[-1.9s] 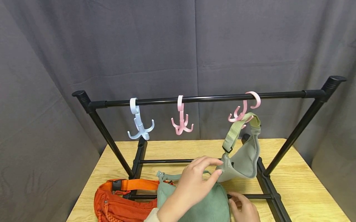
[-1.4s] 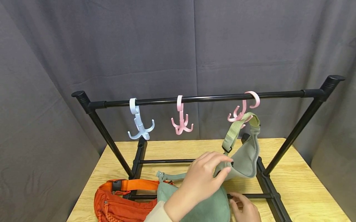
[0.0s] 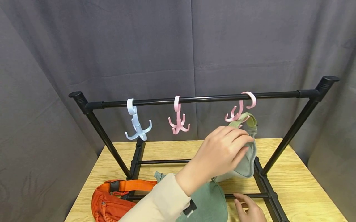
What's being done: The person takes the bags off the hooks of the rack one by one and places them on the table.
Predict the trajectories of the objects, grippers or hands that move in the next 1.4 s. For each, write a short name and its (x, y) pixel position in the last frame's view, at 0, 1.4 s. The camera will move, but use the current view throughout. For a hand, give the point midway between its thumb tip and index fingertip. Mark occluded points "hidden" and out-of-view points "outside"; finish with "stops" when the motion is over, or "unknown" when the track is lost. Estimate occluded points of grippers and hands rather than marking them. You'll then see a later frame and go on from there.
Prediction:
left hand: (246, 140) (249, 111)

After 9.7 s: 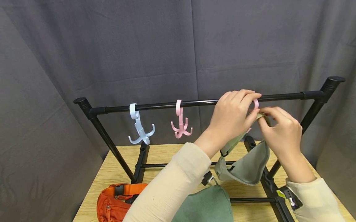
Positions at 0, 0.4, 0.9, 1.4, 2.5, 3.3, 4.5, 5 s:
pale sage green crescent shoulder bag: (249, 168) (252, 171) (257, 175) (260, 180) (264, 188) (263, 185) stops
right hand: (257, 112) (260, 112) (267, 115) (270, 119) (276, 126) stops

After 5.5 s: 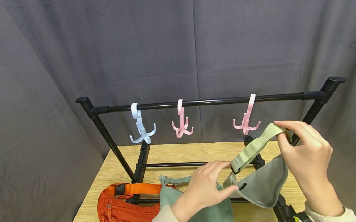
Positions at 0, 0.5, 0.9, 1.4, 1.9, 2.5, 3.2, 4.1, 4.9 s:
pale sage green crescent shoulder bag: (261, 186) (262, 187) (261, 186) (258, 187) (257, 186) (255, 185) (248, 184) stops
left hand: (232, 171) (231, 180) (230, 182) (226, 178) (223, 175) (220, 171) (216, 165) (210, 161) (210, 161)
right hand: (276, 123) (277, 124) (277, 125) (276, 129) (277, 133) (279, 141) (271, 154) (290, 160) (292, 168)

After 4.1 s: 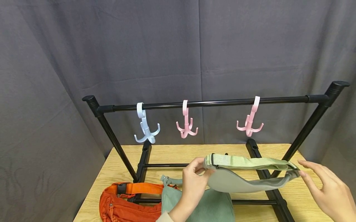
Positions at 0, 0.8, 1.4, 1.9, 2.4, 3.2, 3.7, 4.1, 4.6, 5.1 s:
pale sage green crescent shoulder bag: (250, 183) (251, 185) (253, 187) (252, 191) (250, 193) (246, 193) (245, 194) (244, 195) (241, 196) hidden
left hand: (213, 162) (213, 162) (212, 161) (209, 161) (208, 161) (204, 164) (204, 165) (205, 166) (202, 170) unknown
right hand: (293, 162) (294, 171) (297, 166) (296, 164) (290, 164) (279, 165) (278, 165) (277, 167) (272, 169) unknown

